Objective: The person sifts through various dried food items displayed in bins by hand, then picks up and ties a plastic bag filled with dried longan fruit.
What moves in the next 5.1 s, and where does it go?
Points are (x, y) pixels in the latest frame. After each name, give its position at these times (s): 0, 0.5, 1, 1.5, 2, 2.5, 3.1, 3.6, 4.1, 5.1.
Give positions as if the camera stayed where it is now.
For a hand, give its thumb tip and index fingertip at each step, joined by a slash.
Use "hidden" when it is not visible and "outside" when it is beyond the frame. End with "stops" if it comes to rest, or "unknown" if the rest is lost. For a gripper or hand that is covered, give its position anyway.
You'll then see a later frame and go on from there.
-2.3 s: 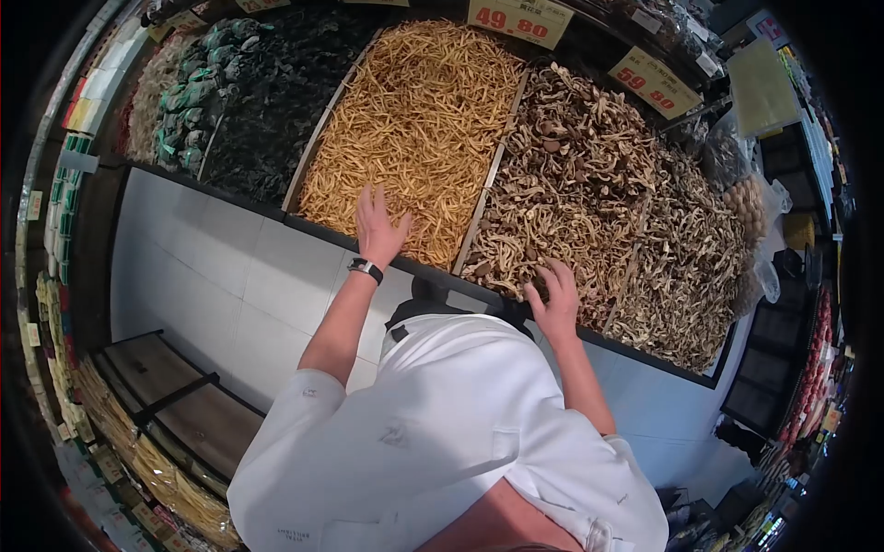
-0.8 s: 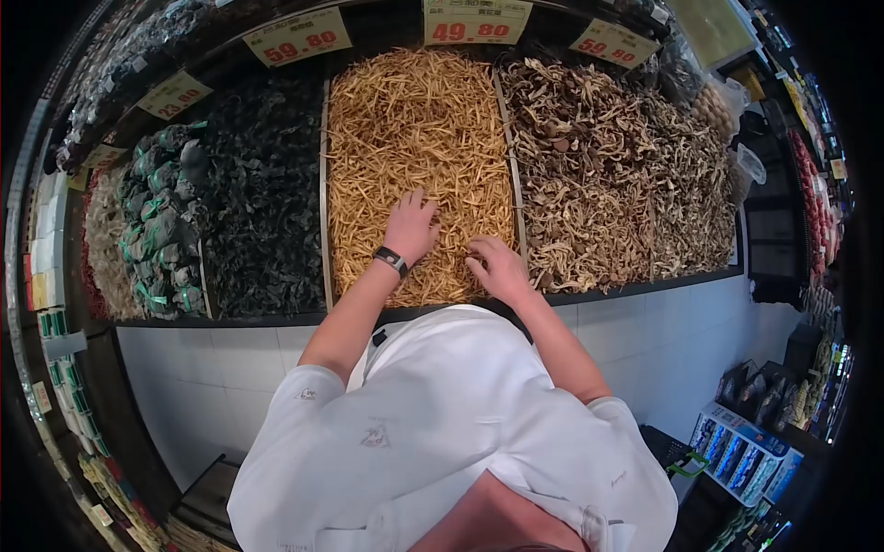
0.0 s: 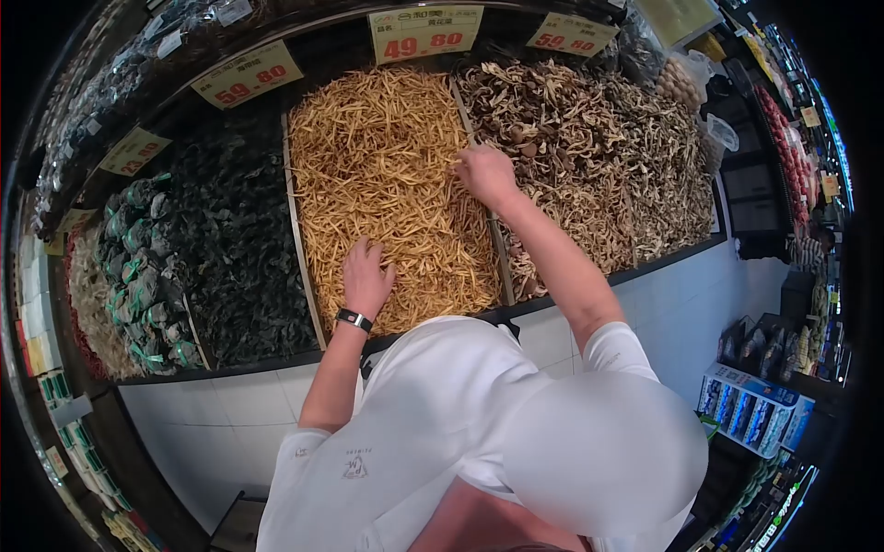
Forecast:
right hand: (459, 169)/(459, 162) (478, 117)/(480, 118) (468, 118)/(472, 118) (466, 141)/(464, 139) (437, 205)/(431, 196) (433, 263)/(423, 244) (440, 288)/(428, 264) (486, 190)/(482, 183) (483, 172)/(483, 165) (612, 192)/(619, 172)

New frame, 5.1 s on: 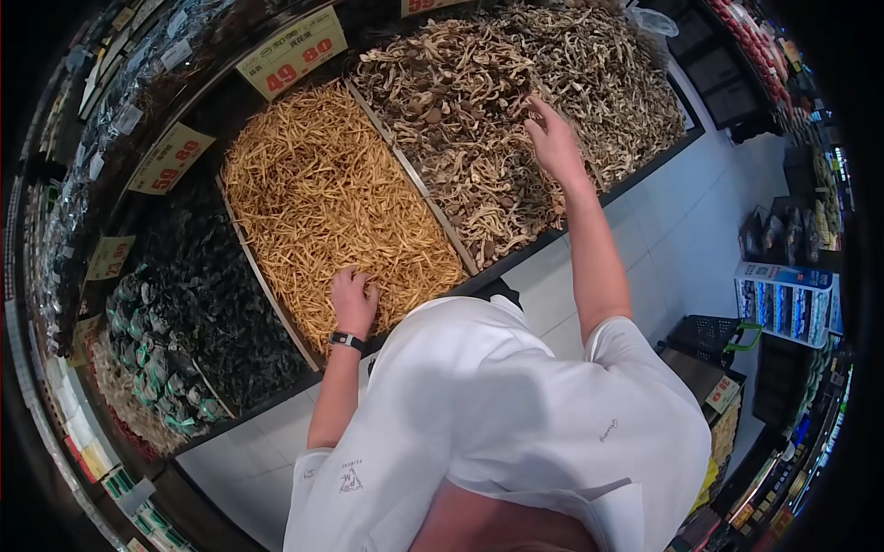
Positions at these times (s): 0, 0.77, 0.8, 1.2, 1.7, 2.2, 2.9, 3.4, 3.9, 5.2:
left hand: (372, 287)/(368, 276) (374, 273)/(371, 263) (372, 273)/(366, 262) (382, 291)/(365, 263) (373, 276)/(368, 261) (361, 273)/(343, 254) (366, 306)/(351, 284) (361, 321)/(352, 300) (365, 325)/(358, 306) (353, 317)/(355, 312)
right hand: (529, 121)/(531, 99) (407, 264)/(385, 215) (405, 269)/(381, 219) (400, 273)/(377, 254) (397, 250)/(384, 243) (384, 251)/(369, 228) (378, 286)/(363, 266) stops

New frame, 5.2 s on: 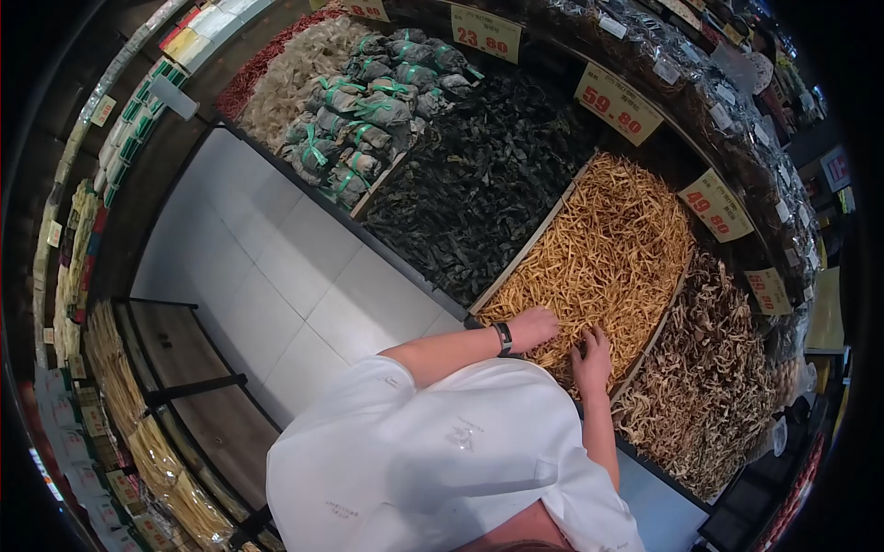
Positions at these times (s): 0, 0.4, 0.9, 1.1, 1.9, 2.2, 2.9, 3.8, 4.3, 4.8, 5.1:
left hand: (545, 336)/(549, 337) (546, 336)/(547, 336) (546, 325)/(550, 324) (553, 319)/(556, 318) (563, 331)/(560, 312) (533, 350)/(532, 324) (301, 293)/(297, 282) (215, 203)/(215, 199) (219, 152)/(221, 147) (239, 103)/(242, 91) (263, 89)/(265, 72)
right hand: (576, 351)/(588, 331) (576, 352)/(588, 333) (581, 355)/(593, 337) (584, 357)/(596, 341) (591, 389)/(607, 371) (572, 386)/(588, 366) (350, 289)/(348, 264) (244, 165)/(243, 149) (244, 134)/(248, 120) (244, 117)/(252, 103) (257, 101)/(265, 87)

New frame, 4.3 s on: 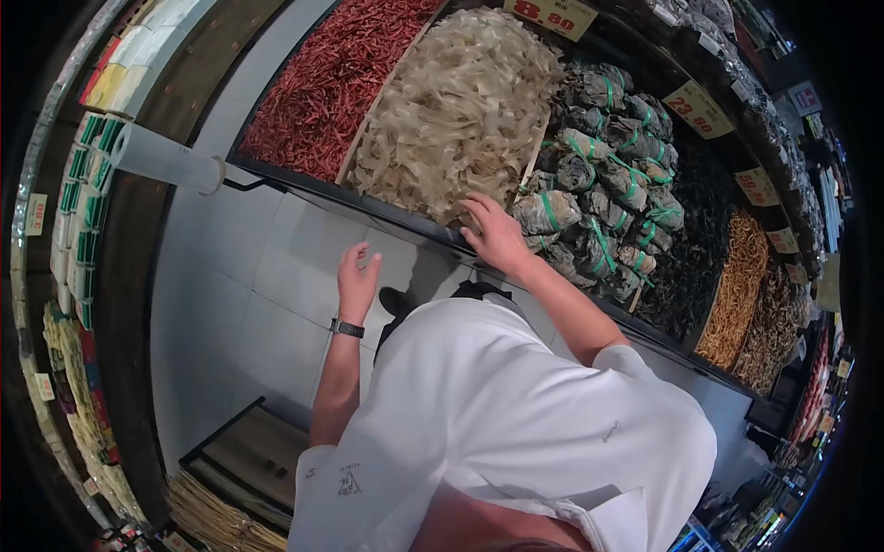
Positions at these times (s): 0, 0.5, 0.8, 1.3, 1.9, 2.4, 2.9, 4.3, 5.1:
left hand: (377, 257)/(368, 244) (379, 155)/(365, 129) (416, 126)/(395, 90) (421, 126)/(406, 91) (421, 131)/(412, 93) (411, 123)/(405, 89) (429, 83)/(434, 59) (381, 122)/(384, 101) (363, 148)/(369, 132)
right hand: (467, 232)/(465, 203) (456, 198)/(465, 170) (473, 165)/(483, 140) (469, 130)/(480, 104) (464, 125)/(465, 105) (464, 126)/(473, 105) (469, 141)/(479, 120) (457, 147)/(465, 124) (434, 147)/(443, 131)

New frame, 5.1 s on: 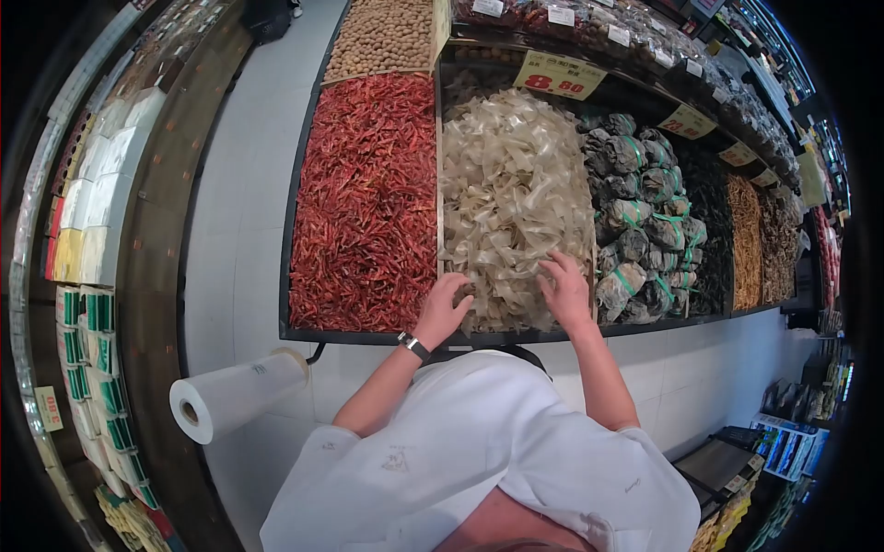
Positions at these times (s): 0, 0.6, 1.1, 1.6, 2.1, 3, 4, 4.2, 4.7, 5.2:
left hand: (469, 299)/(467, 280) (484, 307)/(485, 291) (595, 371)/(597, 360) (661, 397)/(664, 390) (695, 387)/(698, 383) (735, 339)/(737, 332) (753, 297)/(756, 278) (750, 294)/(752, 276) (750, 293)/(752, 276) (772, 305)/(774, 293)
right hand: (542, 280)/(545, 262) (553, 313)/(562, 296) (617, 373)/(622, 367) (666, 405)/(669, 402) (684, 414)/(683, 413) (731, 384)/(731, 382) (756, 353)/(754, 352) (759, 342)/(758, 340) (766, 336)/(765, 333) (773, 345)/(772, 342)

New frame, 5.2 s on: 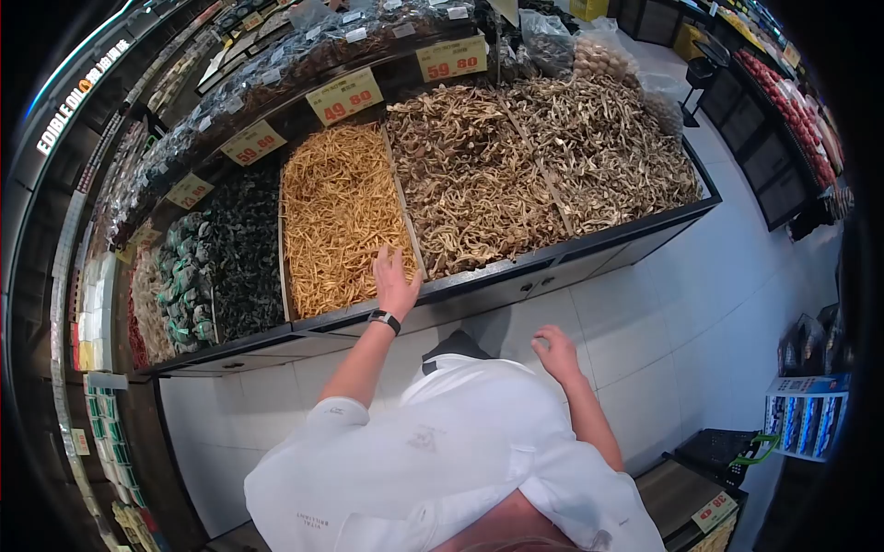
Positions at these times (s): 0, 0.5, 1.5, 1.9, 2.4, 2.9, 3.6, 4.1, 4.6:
clear plastic bag of brown dried longan: (663, 109) (663, 109) (663, 109) (663, 109) (663, 109) (660, 108) (719, 111) (740, 223) (713, 312)
left hand: (419, 272)/(400, 248) (559, 264)/(556, 235) (584, 144)/(551, 130) (607, 148)/(582, 135) (671, 139)/(648, 124) (654, 87)/(643, 83) (715, 88)/(705, 84) (739, 211)/(732, 210) (721, 293)/(712, 296)
right hand: (535, 344)/(538, 336) (595, 328)/(598, 325) (681, 256)/(680, 254) (721, 258)/(720, 256) (735, 241)/(733, 240) (746, 220)/(745, 219) (737, 172)/(732, 170) (752, 202)/(743, 183) (731, 308)/(718, 305)

